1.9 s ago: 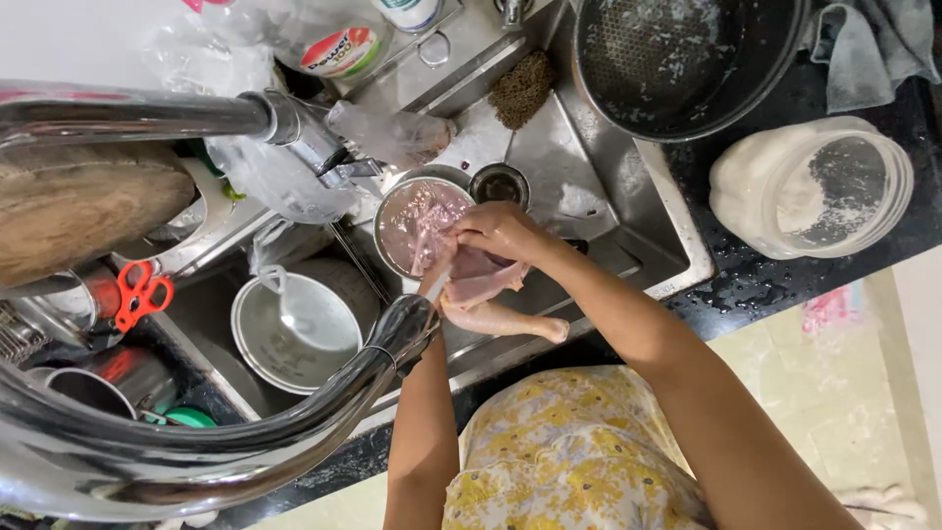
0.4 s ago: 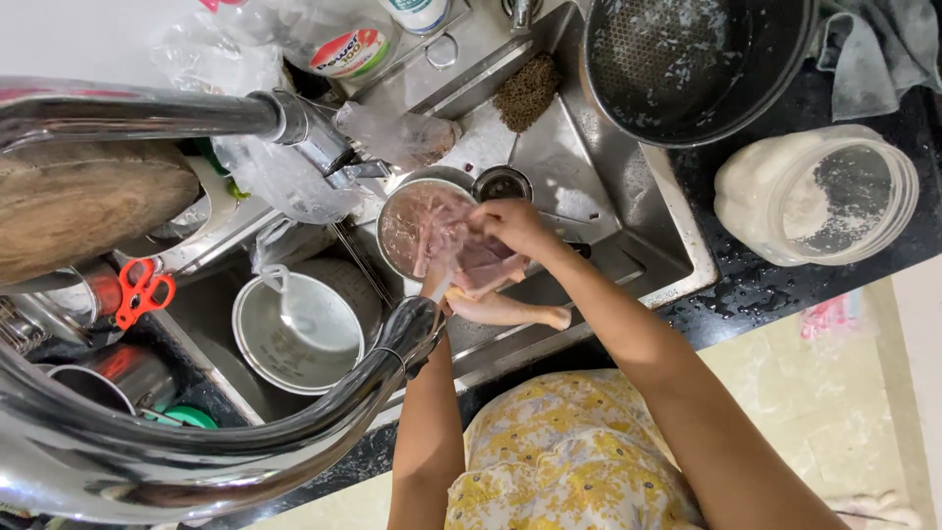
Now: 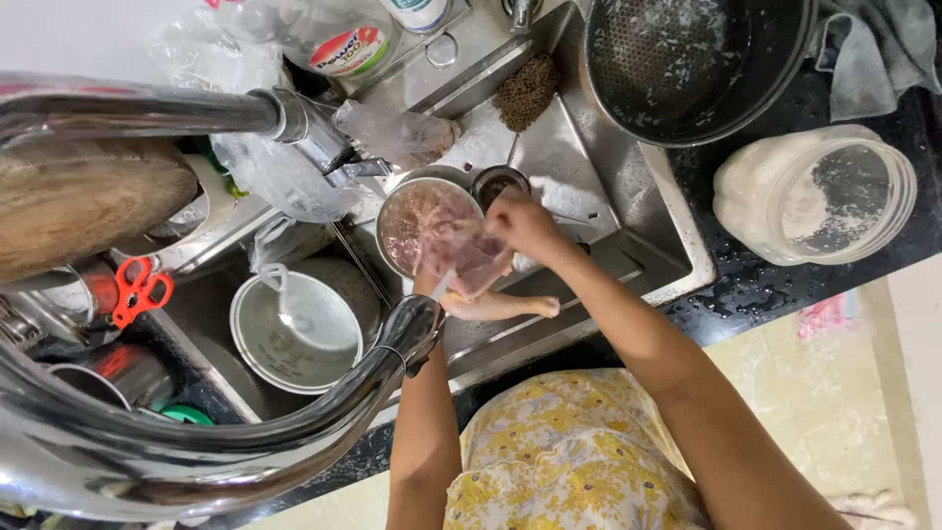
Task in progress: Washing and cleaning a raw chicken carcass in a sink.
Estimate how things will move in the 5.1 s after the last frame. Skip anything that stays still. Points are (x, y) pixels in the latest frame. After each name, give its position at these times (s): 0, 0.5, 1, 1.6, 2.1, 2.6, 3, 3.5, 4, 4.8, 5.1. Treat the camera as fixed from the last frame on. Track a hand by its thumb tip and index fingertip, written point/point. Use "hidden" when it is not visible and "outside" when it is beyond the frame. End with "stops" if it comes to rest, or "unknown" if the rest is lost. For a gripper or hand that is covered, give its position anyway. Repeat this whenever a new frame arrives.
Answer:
raw chicken leg quarter: (478, 268) (471, 267) (481, 255) (498, 244) (486, 238) (481, 260) (482, 255) (467, 253) (469, 256) (498, 272) (494, 270)
left hand: (450, 267)/(448, 249) (453, 267)/(456, 258) (449, 258)/(451, 245) (459, 241)/(453, 228) (471, 254)/(440, 231) (459, 248)/(460, 228) (458, 251)/(456, 236) (457, 249)/(433, 227) (461, 248)/(436, 227) (477, 265)/(477, 254) (476, 255)/(474, 240)
right hand: (491, 223)/(495, 223) (478, 215)/(479, 212) (497, 215)/(483, 199) (532, 210)/(527, 195) (518, 223)/(522, 202) (470, 233)/(464, 220) (452, 212)/(446, 208) (478, 229)/(467, 214) (471, 235)/(474, 232) (474, 196)/(479, 200) (476, 244)/(463, 235)

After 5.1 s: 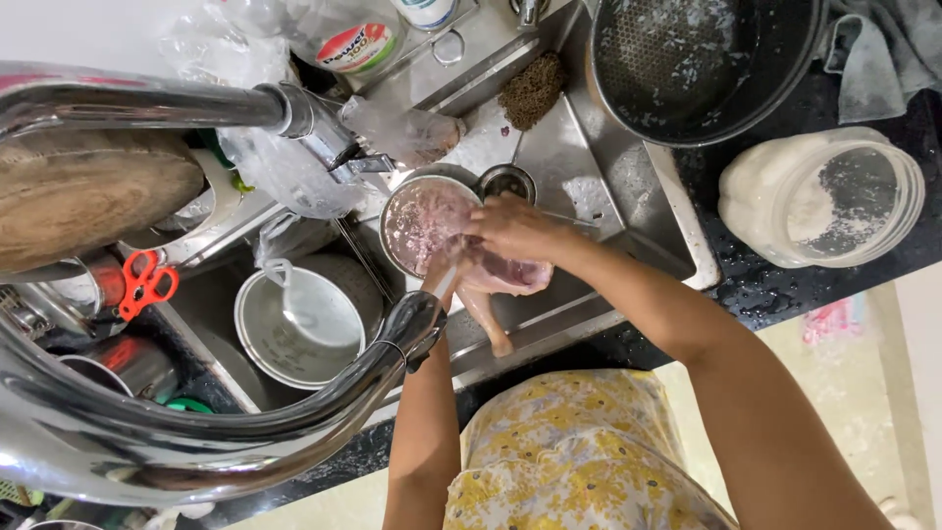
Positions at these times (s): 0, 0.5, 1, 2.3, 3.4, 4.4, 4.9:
raw chicken leg quarter: (497, 269) (509, 266) (495, 275) (506, 272) (456, 254) (451, 229) (467, 234)
left hand: (480, 254)/(478, 240) (476, 266)/(480, 249) (473, 264)/(469, 260) (469, 283)/(473, 262) (417, 270)/(420, 251) (412, 241)/(419, 231) (434, 250)/(432, 226)
right hand: (480, 243)/(467, 235) (503, 210)/(491, 201) (486, 239)/(487, 242) (436, 175)/(421, 121) (554, 212)/(547, 211) (528, 190)/(520, 186) (504, 174)/(497, 165)

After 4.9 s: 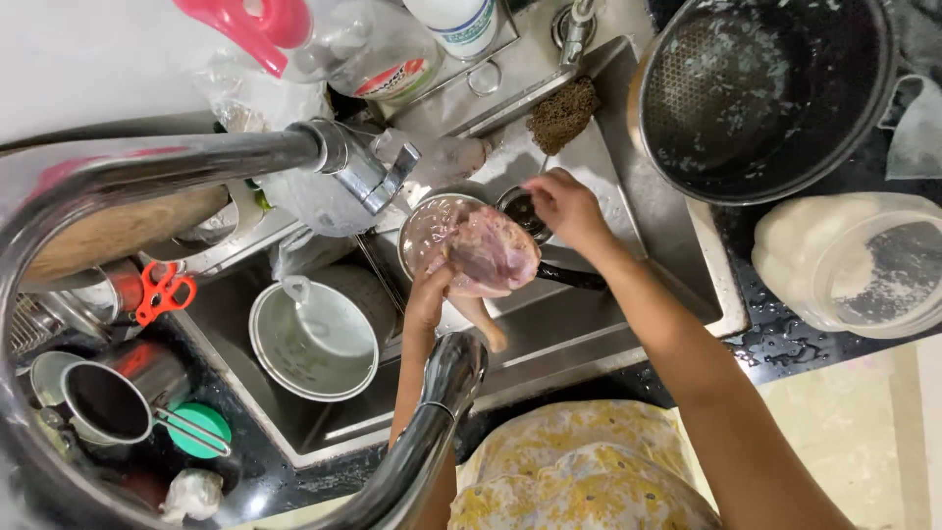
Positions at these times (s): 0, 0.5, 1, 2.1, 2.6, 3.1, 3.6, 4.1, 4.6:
raw chicken leg quarter: (487, 256) (502, 274) (505, 298) (507, 301) (512, 292) (506, 295) (504, 295) (509, 285) (498, 282)
left hand: (453, 270)/(452, 244) (470, 289)/(468, 267) (490, 301)/(475, 255) (488, 306)/(484, 274) (487, 298)/(479, 263) (492, 289)/(477, 254) (487, 286)/(473, 258) (490, 302)/(489, 280) (473, 304)/(467, 276)
right hand: (533, 200)/(525, 191) (525, 256)/(518, 245) (495, 269)/(498, 257) (502, 258)/(505, 257) (522, 223)/(521, 221) (493, 257)/(472, 227) (510, 258)/(471, 232) (528, 199)/(522, 193) (522, 260)/(520, 238)

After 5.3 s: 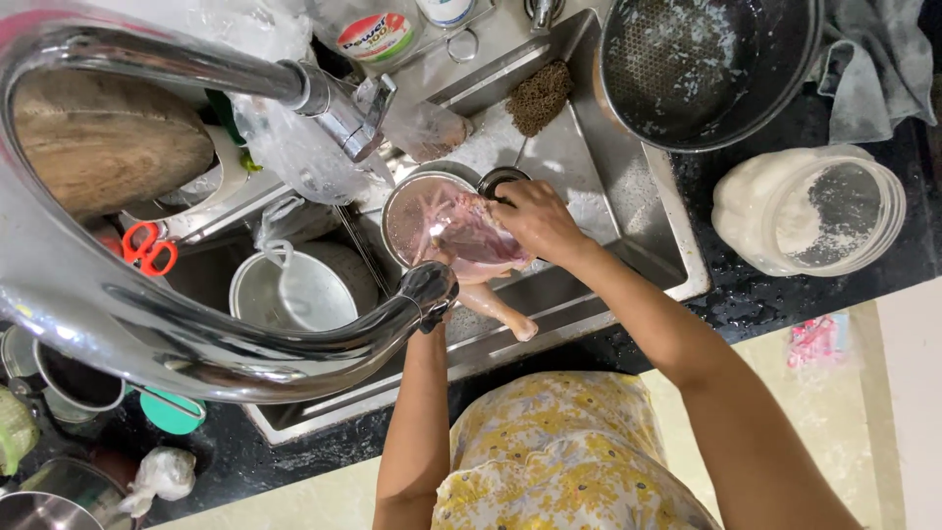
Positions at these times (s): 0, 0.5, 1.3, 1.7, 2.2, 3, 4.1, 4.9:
raw chicken leg quarter: (477, 243) (473, 239) (479, 235) (478, 233) (448, 222) (466, 230) stops
left hand: (449, 273)/(438, 244) (461, 256)/(447, 227) (464, 249)/(442, 218) (469, 243)/(444, 212) (420, 243)/(413, 228) (453, 246)/(433, 215) (424, 245)/(422, 223) (415, 259)/(425, 248)
right hand: (504, 220)/(499, 209) (504, 227)/(502, 218) (509, 226)/(510, 221) (511, 218)/(510, 216) (513, 238)/(512, 230) (491, 221)/(493, 199) (518, 214)/(517, 199) (511, 226)/(510, 217)

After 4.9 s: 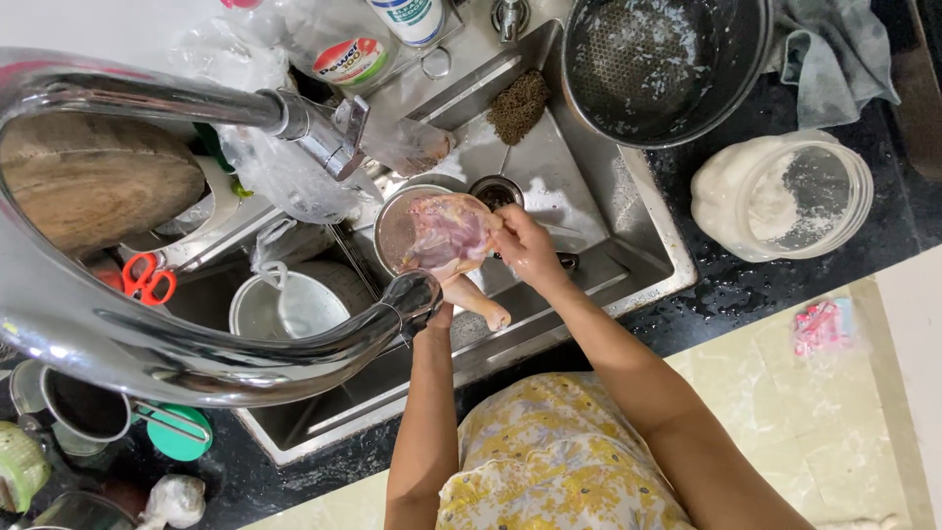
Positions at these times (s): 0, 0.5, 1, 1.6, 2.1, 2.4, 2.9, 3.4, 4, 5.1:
raw chicken leg quarter: (449, 238) (460, 244) (458, 245) (463, 251) (453, 247) (459, 247) (469, 242) (496, 240) (487, 260) (494, 281)
chrome faucet lever: (353, 119) (353, 119) (353, 119) (353, 119) (353, 119) (353, 119) (353, 119) (358, 134) (365, 154) (348, 175)
left hand: (404, 269)/(413, 258) (419, 265)/(430, 250) (418, 269)/(428, 258) (432, 285)/(444, 266) (425, 277)/(436, 259) (428, 271)/(444, 253) (444, 273)/(441, 259) (479, 267)/(454, 253) (473, 267)/(461, 236) (496, 261)/(498, 236)
right hand: (494, 231)/(493, 222) (521, 207)/(509, 217) (499, 237)/(506, 223) (498, 198)/(503, 211) (482, 222)/(482, 217) (485, 204)/(488, 214) (502, 176)/(497, 189) (467, 134)/(460, 121) (401, 143)/(367, 83) (461, 262)/(452, 262)

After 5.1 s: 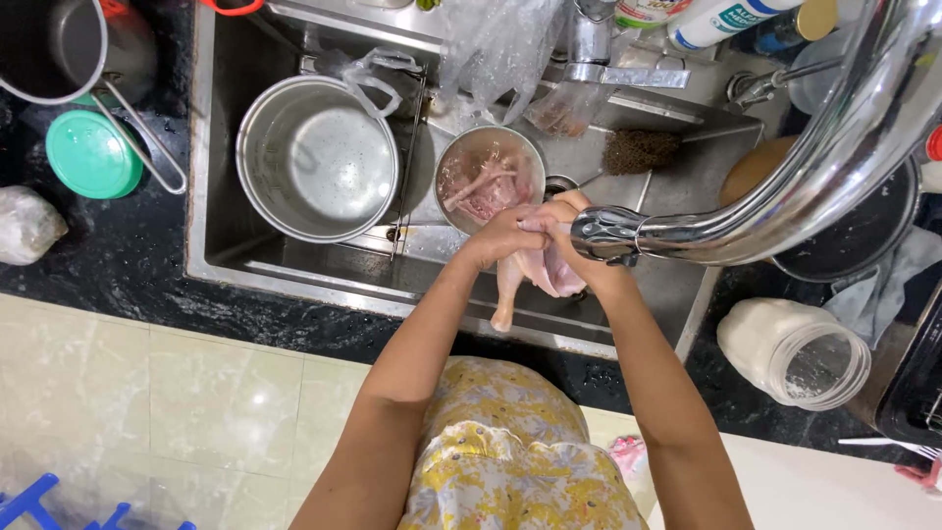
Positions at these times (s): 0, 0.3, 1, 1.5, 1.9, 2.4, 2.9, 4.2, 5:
raw chicken leg quarter: (539, 256) (541, 228) (547, 225) (552, 238) (547, 224) (555, 185) (564, 217) (524, 219) (540, 198)
left hand: (544, 242)/(555, 226) (523, 212)/(527, 199) (528, 192)/(540, 219) (553, 202)/(551, 193) (547, 193)/(552, 192) (569, 196)/(563, 187) (582, 224)/(583, 216) (553, 231)/(541, 205) (582, 214)/(565, 187)
right hand: (548, 220)/(542, 214) (601, 194)/(604, 178) (600, 213)/(589, 204) (588, 212)/(582, 218) (569, 166)/(568, 188) (568, 199)/(581, 177) (575, 224)/(577, 193) (532, 262)/(549, 201) (535, 215)/(546, 180)

